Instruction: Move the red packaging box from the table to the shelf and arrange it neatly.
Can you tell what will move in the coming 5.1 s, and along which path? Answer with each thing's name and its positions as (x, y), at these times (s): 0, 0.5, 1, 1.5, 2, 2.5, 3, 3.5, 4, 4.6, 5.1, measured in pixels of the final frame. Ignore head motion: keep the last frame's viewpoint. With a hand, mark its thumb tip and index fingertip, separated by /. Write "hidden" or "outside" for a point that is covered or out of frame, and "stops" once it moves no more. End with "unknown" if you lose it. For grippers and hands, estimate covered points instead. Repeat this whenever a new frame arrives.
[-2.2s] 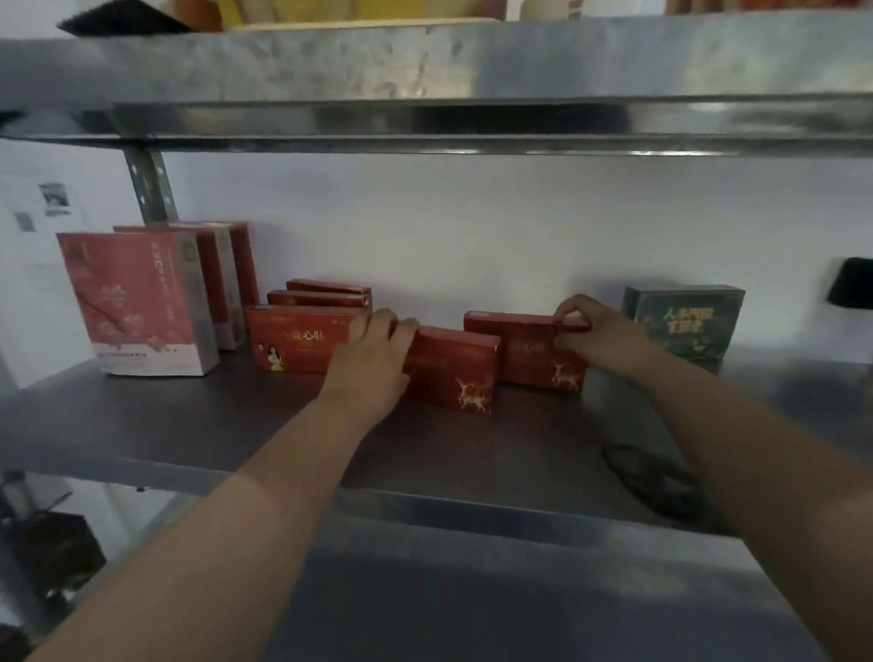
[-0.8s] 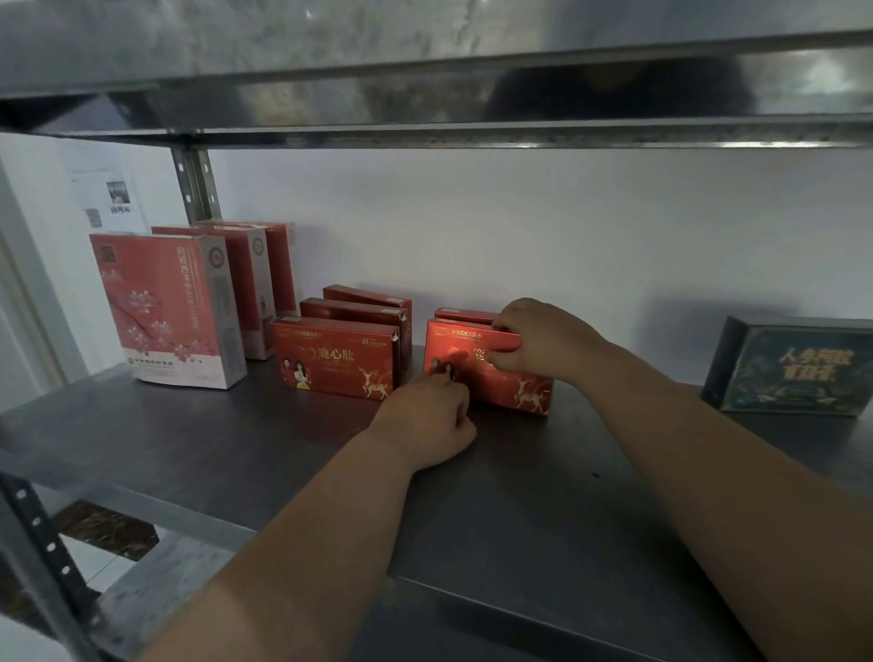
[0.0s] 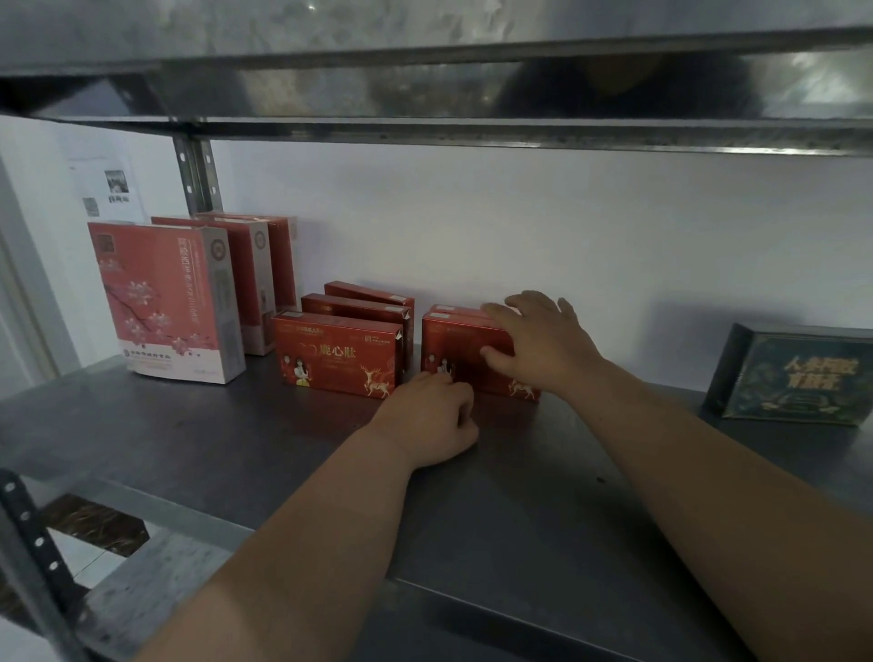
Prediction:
left hand: (475, 424)/(461, 418) (499, 496)/(496, 441) outside unknown
right hand: (486, 350)/(489, 309) (548, 505)/(561, 471) outside unknown

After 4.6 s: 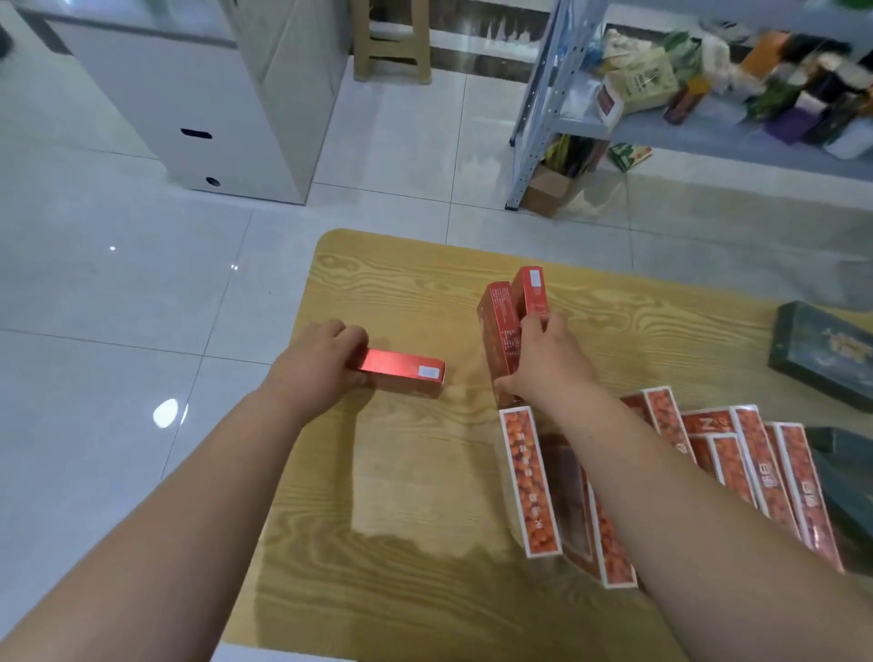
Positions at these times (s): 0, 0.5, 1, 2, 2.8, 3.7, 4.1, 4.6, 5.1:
red box with gold deer: (398, 371) (354, 391) (285, 479) outside hidden hidden hidden hidden hidden
red box with gold deer: (501, 332) (465, 330) (442, 391) outside hidden hidden hidden hidden hidden
left hand: (360, 380)/(360, 351) (312, 427)/(317, 403) (221, 523)/(195, 487) outside unknown
right hand: (495, 382)/(530, 324) (482, 362)/(500, 351) (480, 378)/(474, 343) outside unknown

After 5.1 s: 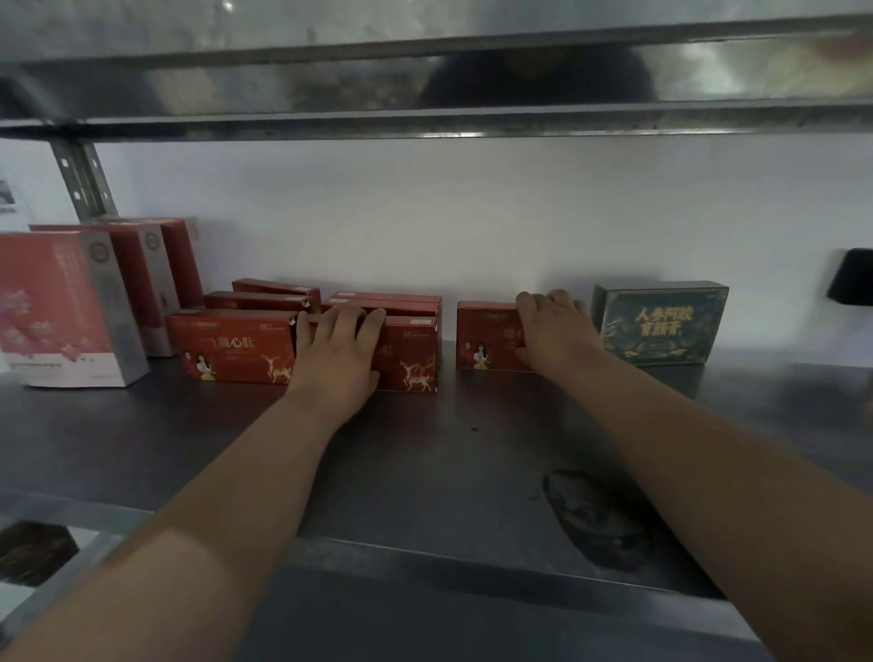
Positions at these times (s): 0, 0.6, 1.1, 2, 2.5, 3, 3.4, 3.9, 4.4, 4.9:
red box with gold deer: (389, 296) (389, 296) (382, 296) (371, 290) (363, 297) (363, 297) (363, 297) hidden hidden hidden
left hand: (375, 373)/(373, 308) (374, 376)/(372, 312) (373, 373)/(373, 310) (374, 366)/(371, 307) (371, 370)/(370, 309) (402, 380)/(393, 373) (486, 533)/(482, 470) outside unknown
right hand: (519, 348)/(526, 306) (440, 279)/(432, 271) (412, 294)/(413, 295) (407, 295)/(401, 294) (390, 297)/(393, 300) (450, 342)/(450, 342) (544, 542)/(550, 489) outside unknown

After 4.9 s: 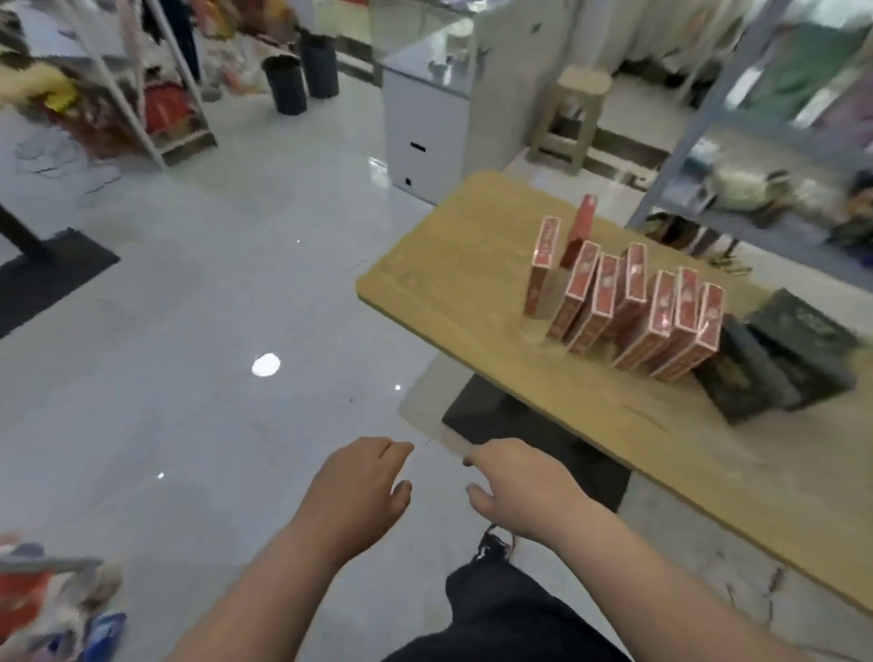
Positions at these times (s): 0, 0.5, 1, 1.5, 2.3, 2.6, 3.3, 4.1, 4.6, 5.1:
red box with gold deer: (580, 228) (580, 228) (580, 228) (578, 223) (622, 235) (723, 252) outside (833, 497) (603, 545) outside
red box with gold deer: hidden outside outside outside outside outside outside outside (728, 485) (406, 523)
left hand: (408, 479)/(409, 444) (561, 346)/(562, 322) (541, 248)/(545, 232) (556, 207)/(596, 202) (606, 217)/(619, 216) (709, 237)/(714, 230) outside (829, 505)/(831, 473) (569, 536)/(572, 524) outside
right hand: (467, 477)/(462, 451) (620, 363)/(612, 354) (626, 275)/(620, 273) (650, 242)/(650, 240) (812, 324)/(814, 318) (872, 381)/outside outside outside (763, 449)/(752, 443) (407, 470)/(403, 477)

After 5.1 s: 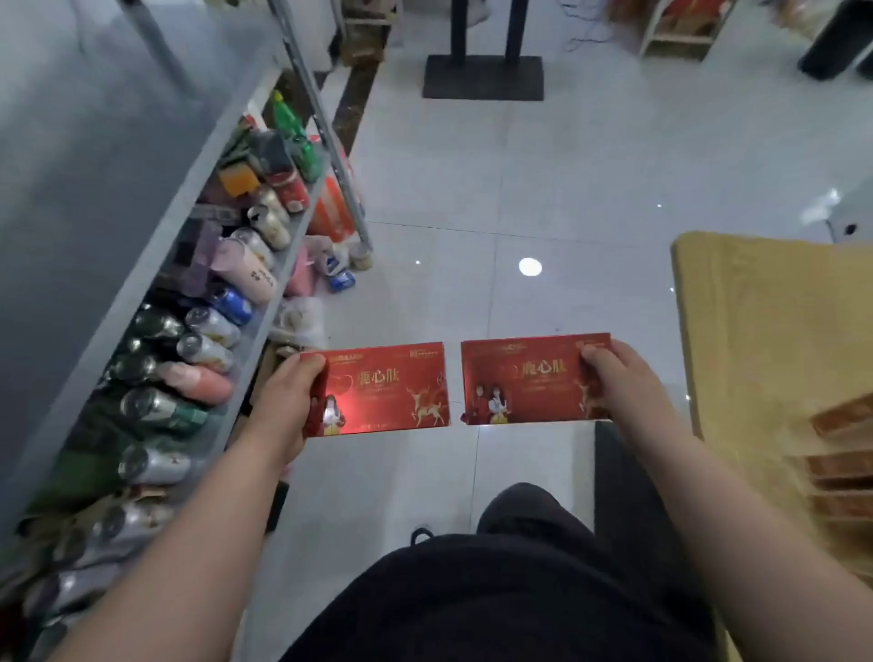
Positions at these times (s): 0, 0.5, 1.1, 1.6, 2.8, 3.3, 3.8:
red box with gold deer: (378, 389) (255, 349) hidden hidden outside outside outside
red box with gold deer: (536, 379) (356, 231) outside hidden hidden hidden hidden
left hand: (322, 358)/(336, 359) (161, 375)/(181, 369) unknown
right hand: (585, 347)/(574, 352) (368, 176)/(359, 194) outside outside outside outside outside

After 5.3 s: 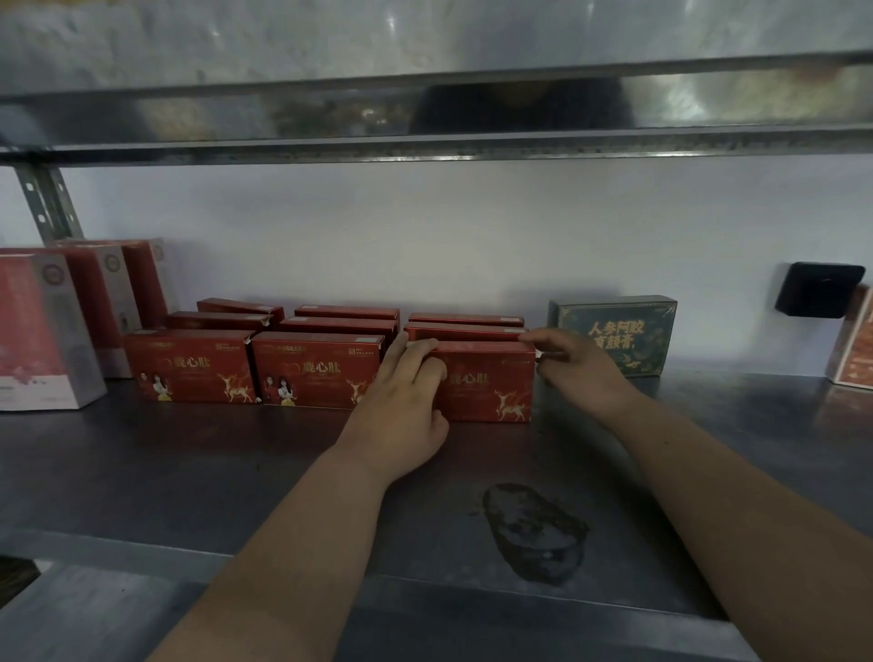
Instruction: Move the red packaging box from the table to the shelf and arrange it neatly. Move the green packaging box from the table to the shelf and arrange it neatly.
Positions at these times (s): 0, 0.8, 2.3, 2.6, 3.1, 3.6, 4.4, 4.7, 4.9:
red box with gold deer: (472, 381) (451, 400) hidden hidden hidden hidden hidden hidden hidden
red box with gold deer: (468, 333) (452, 353) hidden hidden hidden hidden hidden hidden hidden
left hand: (433, 409)/(440, 378) (577, 642)/(579, 523) unknown
right hand: (547, 369)/(516, 343) (645, 658)/(641, 550) unknown

